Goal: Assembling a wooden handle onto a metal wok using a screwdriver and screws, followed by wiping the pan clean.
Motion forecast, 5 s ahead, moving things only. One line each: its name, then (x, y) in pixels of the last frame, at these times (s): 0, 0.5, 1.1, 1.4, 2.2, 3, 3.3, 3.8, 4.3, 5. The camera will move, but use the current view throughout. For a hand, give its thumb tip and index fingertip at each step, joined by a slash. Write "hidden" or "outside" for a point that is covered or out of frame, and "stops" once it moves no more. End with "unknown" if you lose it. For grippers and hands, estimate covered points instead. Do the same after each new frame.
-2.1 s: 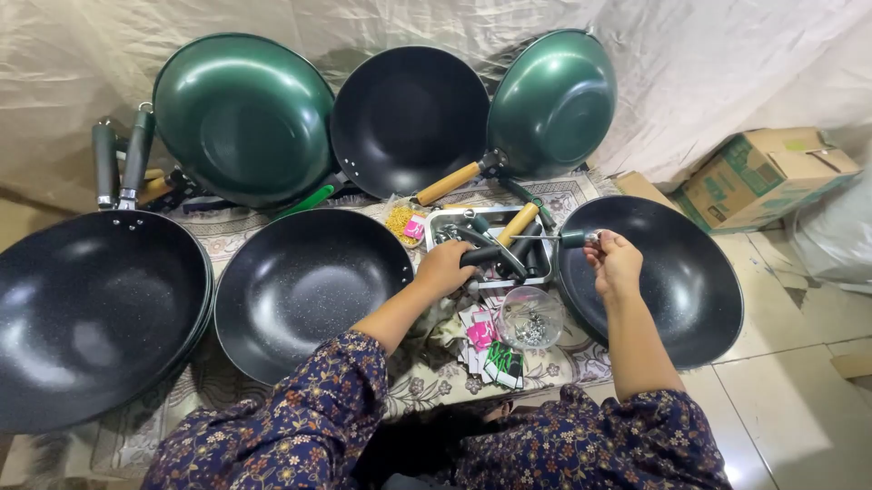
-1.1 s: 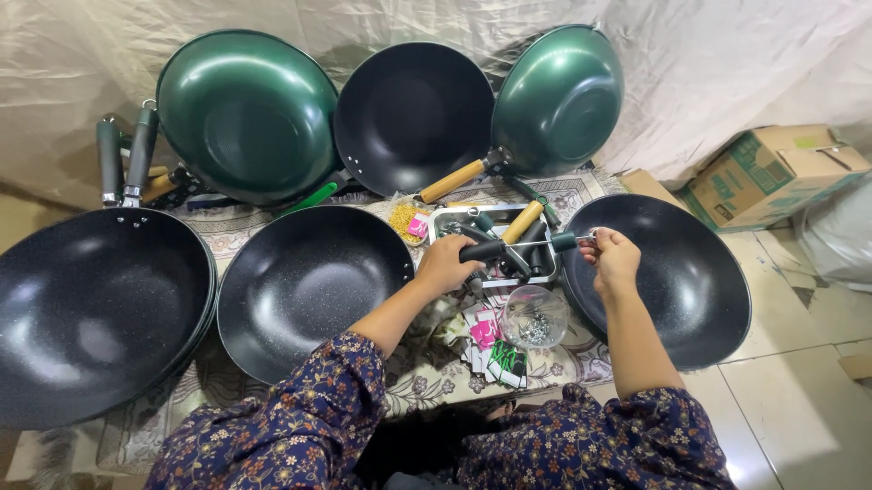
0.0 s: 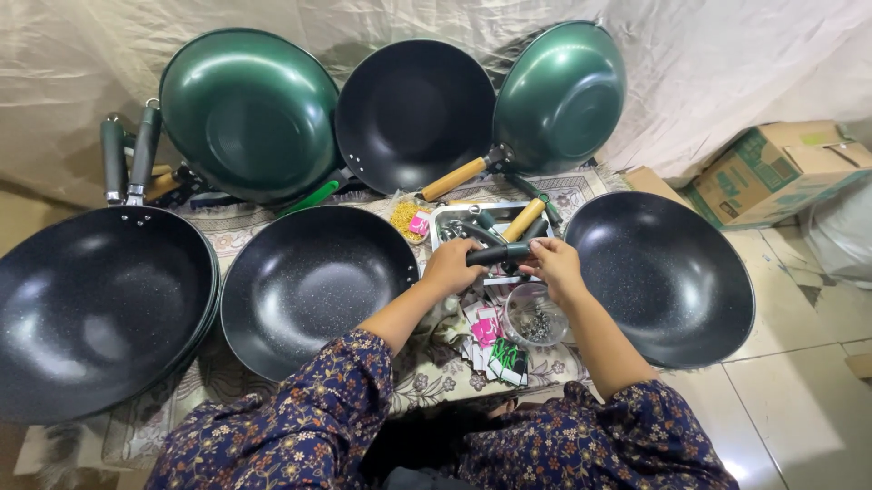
left hand: (485, 270)/(480, 252) (519, 270)/(510, 242) (515, 268)/(506, 251) stops
right hand: (535, 241)/(531, 241) (538, 245)/(529, 242) (538, 251)/(528, 244) (525, 269)/(518, 245) (532, 251)/(521, 243) (535, 259)/(527, 248) (533, 247)/(533, 240) (540, 254)/(530, 247) stops

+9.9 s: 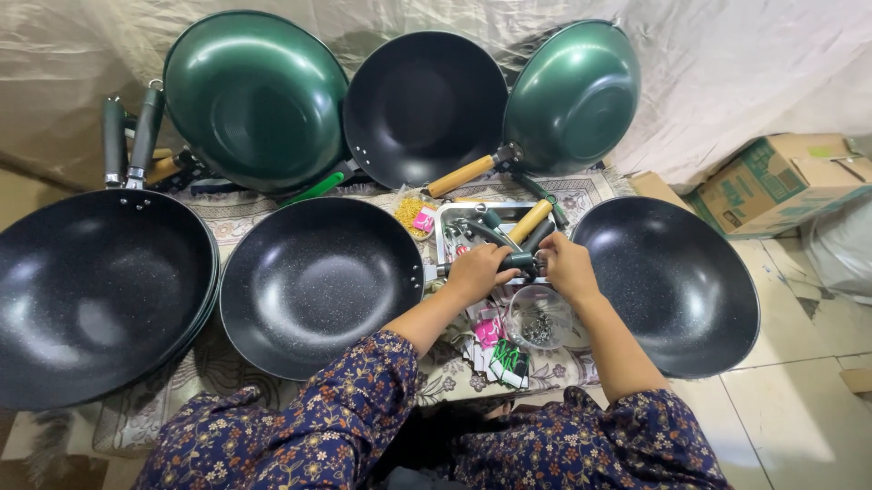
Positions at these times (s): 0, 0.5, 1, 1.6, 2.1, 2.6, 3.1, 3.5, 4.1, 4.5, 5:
right hand: (545, 251)/(541, 247) (543, 272)/(540, 247) (541, 258)/(533, 251) (546, 266)/(535, 253) (549, 252)/(544, 247) (548, 259)/(537, 252) (549, 260)/(541, 251) (553, 259)/(542, 251) (542, 255)/(543, 252) (547, 254)/(538, 248) (545, 266)/(542, 252)

